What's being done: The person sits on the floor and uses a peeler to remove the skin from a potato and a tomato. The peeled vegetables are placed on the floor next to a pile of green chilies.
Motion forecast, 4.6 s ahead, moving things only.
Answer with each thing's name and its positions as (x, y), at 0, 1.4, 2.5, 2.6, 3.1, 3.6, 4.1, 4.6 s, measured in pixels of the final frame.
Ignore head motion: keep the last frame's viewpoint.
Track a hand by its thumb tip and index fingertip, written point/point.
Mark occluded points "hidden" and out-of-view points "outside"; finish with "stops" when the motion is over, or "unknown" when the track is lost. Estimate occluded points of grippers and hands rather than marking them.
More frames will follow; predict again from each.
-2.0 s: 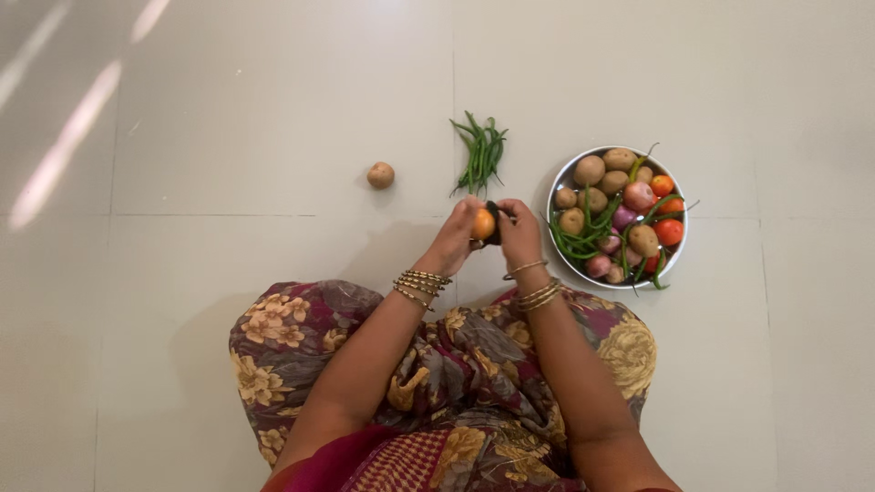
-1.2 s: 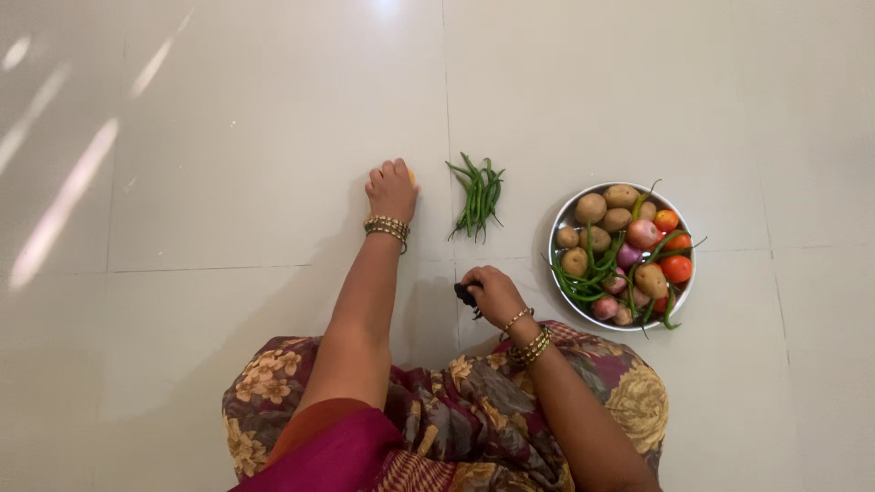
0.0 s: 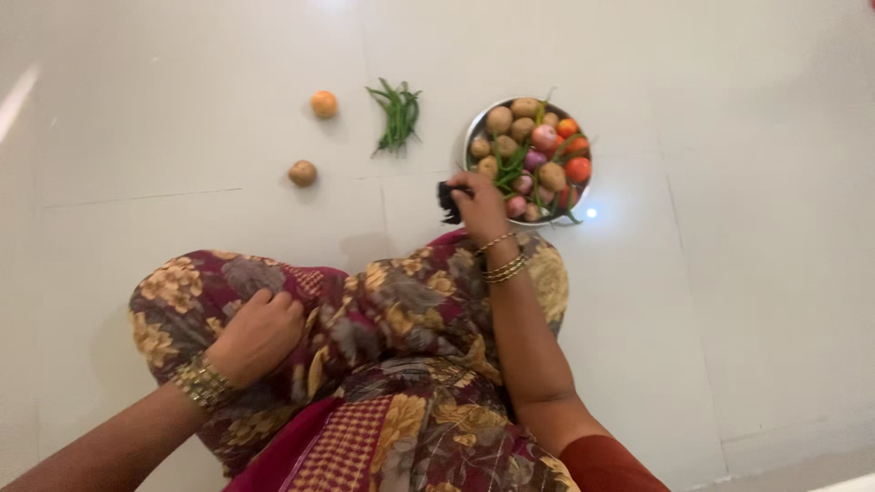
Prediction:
small black cloth: (450, 201) hidden hidden hidden (534, 162) (438, 195) (421, 198) hidden
small bunch of green chilies: hidden hidden hidden (588, 123) (577, 120) (431, 159) (407, 162) (409, 145)
left hand: (285, 331)/(280, 323) (301, 344)/(286, 343) (410, 237)/(397, 238) (415, 233)/(401, 235) (408, 213)/(398, 215) (404, 165)/(402, 156) (413, 185)/(413, 185) (403, 177)/(401, 183)
right hand: (454, 194)/(451, 184) (573, 205)/(588, 193) (532, 136)/(554, 127) (558, 135)/(564, 138) (547, 124)/(544, 125) (426, 174)/(420, 178) (412, 172)/(409, 174) (419, 168)/(409, 154)

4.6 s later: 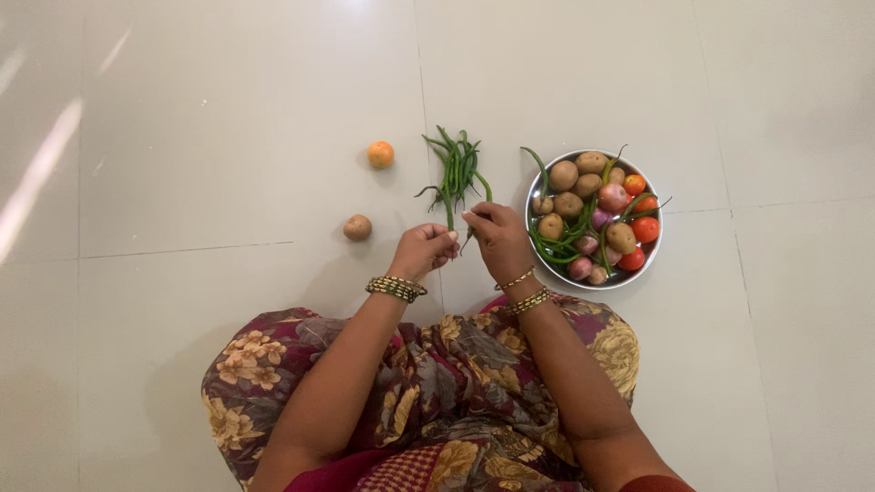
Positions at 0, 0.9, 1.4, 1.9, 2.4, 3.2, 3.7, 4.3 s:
small black cloth: hidden hidden hidden hidden hidden (465, 242) (557, 273) (592, 283)
small bunch of green chilies: (462, 202) (434, 213) (442, 219) (439, 221) (448, 231) (461, 223) (577, 236) (597, 240)
left hand: (453, 232)/(451, 238) (444, 236)/(451, 245) (446, 242)/(454, 250) (441, 244)/(448, 252) (450, 256)/(455, 268) (442, 268)/(433, 270) (321, 386)/(299, 339) outside
right hand: (474, 228)/(465, 215) (517, 198)/(510, 188) (542, 192)/(539, 190) (587, 203)/(590, 196) (450, 244)/(442, 238) (455, 239)/(451, 227) (563, 259)/(559, 241) (589, 271)/(578, 245)

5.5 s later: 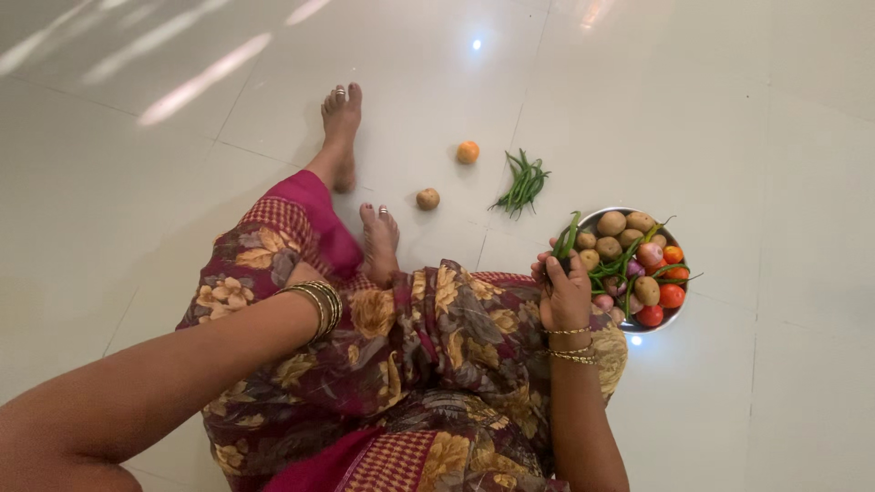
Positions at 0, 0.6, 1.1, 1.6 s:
small bunch of green chilies: (566, 239) (578, 229) (589, 244) (528, 233)
left hand: (341, 338)/(337, 324) (314, 321)/(308, 309) (402, 277)/(409, 267) (499, 258)/(499, 264)
right hand: (551, 257)/(552, 241) (562, 249)/(563, 233) (575, 261)/(573, 250) (512, 240)/(507, 236)

